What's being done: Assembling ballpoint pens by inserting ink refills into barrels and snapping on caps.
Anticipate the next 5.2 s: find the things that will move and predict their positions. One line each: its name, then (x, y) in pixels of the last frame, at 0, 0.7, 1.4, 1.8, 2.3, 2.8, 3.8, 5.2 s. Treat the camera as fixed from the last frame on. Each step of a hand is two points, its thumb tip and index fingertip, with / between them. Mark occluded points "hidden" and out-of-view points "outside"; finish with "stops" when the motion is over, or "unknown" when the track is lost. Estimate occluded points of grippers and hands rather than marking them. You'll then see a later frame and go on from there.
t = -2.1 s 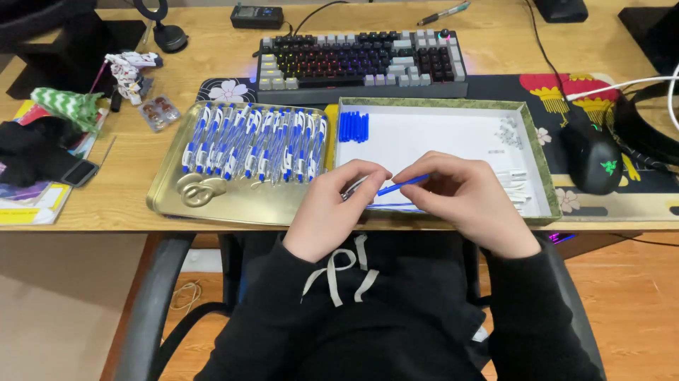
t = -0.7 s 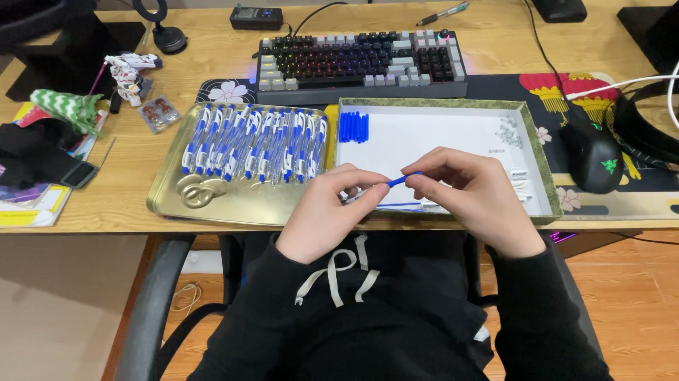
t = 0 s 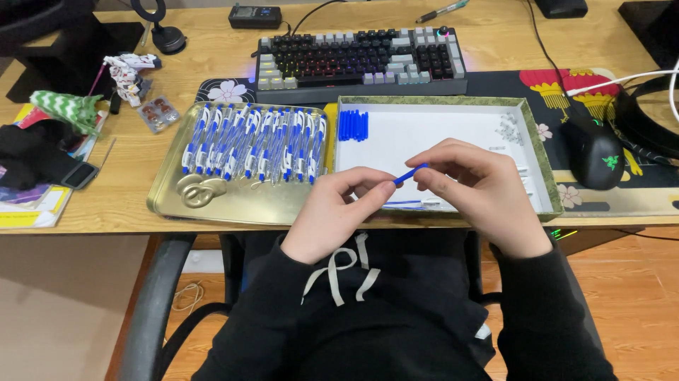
clear pen barrel with white clip: (361, 195) (363, 195) (362, 191) (365, 190) (375, 183) (384, 197) (241, 123) hidden
blue pen plunger cap: (410, 175) (406, 178) (391, 181) (399, 175) (408, 168) hidden hidden hidden
left hand: (391, 187)/(399, 184) (393, 190)/(400, 184) (390, 187)/(393, 179) (394, 185)/(401, 177) (382, 186)/(379, 180) (399, 203)/(400, 193) (258, 135)/(258, 126) (397, 180)/(400, 155)
right hand: (417, 174)/(409, 168) (422, 179)/(428, 173) (404, 189)/(386, 184) (398, 186)/(389, 181) (439, 139)/(434, 124) (396, 184)/(415, 109) (438, 154)/(430, 140) (418, 138)/(424, 132)

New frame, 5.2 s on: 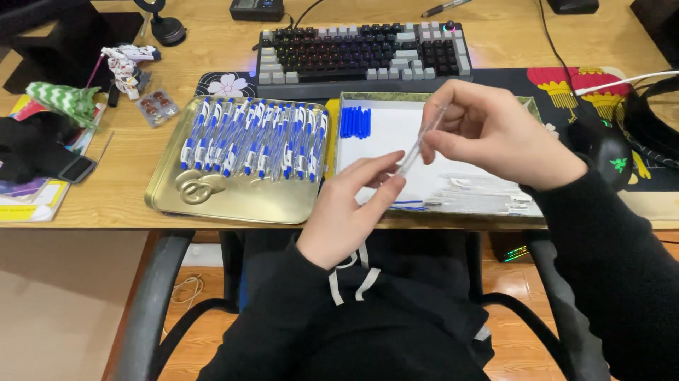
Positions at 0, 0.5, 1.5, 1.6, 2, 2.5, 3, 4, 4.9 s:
clear pen barrel with white clip: (420, 143) (404, 146) (390, 141) (384, 144) (359, 136) (334, 130) (321, 147) (363, 174) (369, 180)
small metal spring: hidden hidden hidden hidden hidden hidden (496, 154) (444, 145) (402, 157)
left hand: (399, 182)/(403, 155) (382, 177)/(389, 159) (365, 166)/(374, 155) (360, 160)/(369, 148) (345, 154)/(348, 135) (330, 145)/(327, 123) (328, 143)/(332, 122) (371, 177)/(389, 154) (385, 183)/(398, 157)
right hand: (422, 138)/(428, 132) (454, 144)/(467, 122) (603, 87)/(595, 95) (613, 110)/(606, 108) (583, 131)/(582, 121) (507, 145)/(506, 137) (498, 150)/(500, 159) (449, 144)/(442, 132) (408, 155)/(408, 148)

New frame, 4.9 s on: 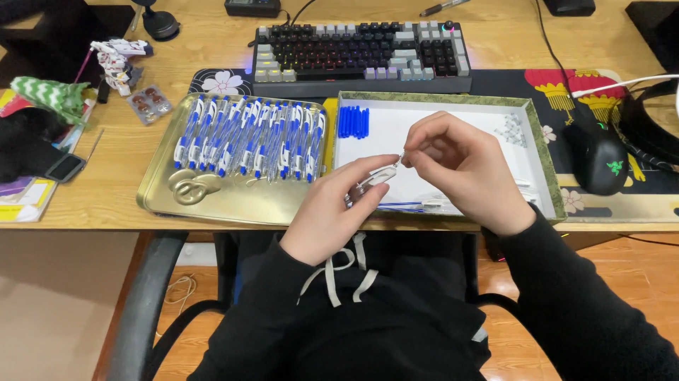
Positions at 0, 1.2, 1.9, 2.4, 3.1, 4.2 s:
clear pen barrel with white clip: (369, 182) (341, 171) (336, 169) (329, 168) (326, 166) (335, 173)
blue ink refill: hidden (371, 206) (383, 175) (389, 160) (397, 132) (397, 134)
left hand: (385, 186)/(398, 159) (355, 166)/(361, 147) (358, 170)/(359, 152) (351, 163)/(351, 156) (347, 158)/(345, 157) (359, 164)/(360, 153)
right hand: (409, 156)/(409, 150) (370, 200)/(370, 201) (388, 175)/(382, 178) (395, 152)/(386, 157) (433, 113)/(417, 114) (443, 106)/(423, 114)

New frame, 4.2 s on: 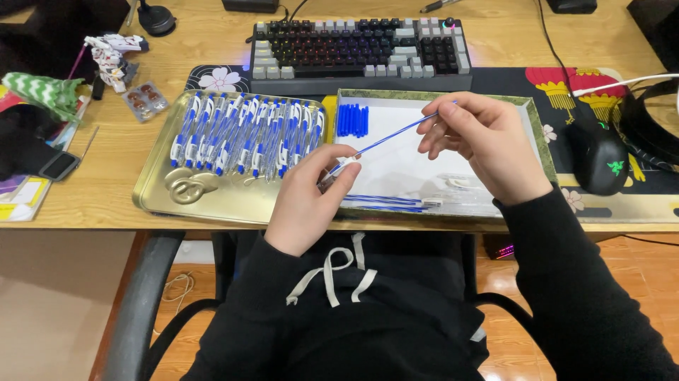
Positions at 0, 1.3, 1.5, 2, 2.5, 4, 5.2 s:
clear pen barrel with white clip: (334, 173) (334, 174) (336, 175) (336, 176) (339, 177) (339, 179) (343, 183)
blue pen plunger cap: hidden (363, 118) (363, 117) (385, 117) (391, 125) (381, 154) (381, 162)
left hand: (358, 163)/(359, 152) (354, 172)/(350, 167) (356, 174)/(351, 169) (357, 176)/(352, 170) (360, 174)/(356, 166) (366, 168)/(367, 163) (370, 174)/(372, 166)
right hand: (444, 105)/(423, 113) (367, 145)/(363, 129) (368, 136)/(367, 128) (397, 126)/(396, 126) (397, 139)/(391, 132) (391, 159)/(381, 149) (385, 166)/(372, 159)

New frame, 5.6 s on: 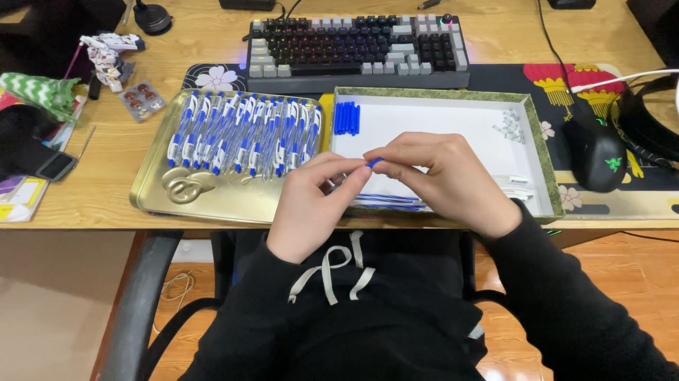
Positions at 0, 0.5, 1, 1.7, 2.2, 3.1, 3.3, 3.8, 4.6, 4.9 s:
clear pen barrel with white clip: (339, 183) (338, 183) (349, 186) (387, 196) (375, 184) (195, 125) (197, 120) hidden hidden hidden
blue pen plunger cap: (375, 163) (372, 170) (369, 177) (424, 183) (408, 168) hidden hidden hidden hidden hidden
clear pen barrel with white clip: hidden hidden hidden hidden hidden hidden hidden hidden (476, 180) (465, 126)
left hand: (369, 171)/(373, 164) (367, 167)/(368, 166) (371, 182)/(372, 165) (393, 195)/(407, 189) (384, 184)/(393, 177) (199, 132)/(198, 115) (200, 128)/(205, 118) (223, 114)/(223, 115) (257, 134)/(265, 123) (312, 136)/(321, 124)
right hand: (377, 164)/(362, 156) (370, 182)/(353, 158) (414, 146)/(402, 148) (407, 172)/(419, 106) (400, 171)/(414, 95) (423, 142)/(421, 105) (426, 146)/(417, 133) (437, 158)/(433, 144) (451, 182)/(451, 182) (434, 133)/(439, 137)

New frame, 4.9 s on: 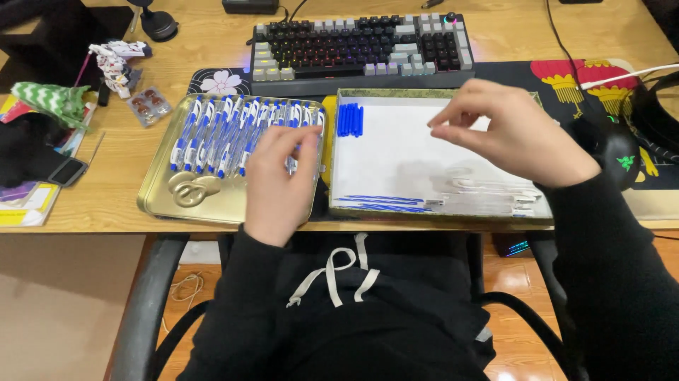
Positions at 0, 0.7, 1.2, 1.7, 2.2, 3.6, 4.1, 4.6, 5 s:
clear pen barrel with white clip: (467, 126) (340, 125) (384, 168) (394, 184) (392, 193) (393, 204) stops
left hand: (311, 140)/(320, 127) (314, 147)/(314, 130) (355, 168)/(362, 166) (367, 177)/(377, 177) (377, 188)/(383, 178) (373, 188)/(380, 187) stops
right hand: (436, 134)/(441, 137) (404, 89)/(382, 106) (359, 141)/(347, 113) (349, 145)/(345, 112) (391, 140)/(390, 113) (480, 128)/(484, 117) (515, 131)/(516, 128) (527, 143)/(526, 144) (526, 143)/(529, 153)

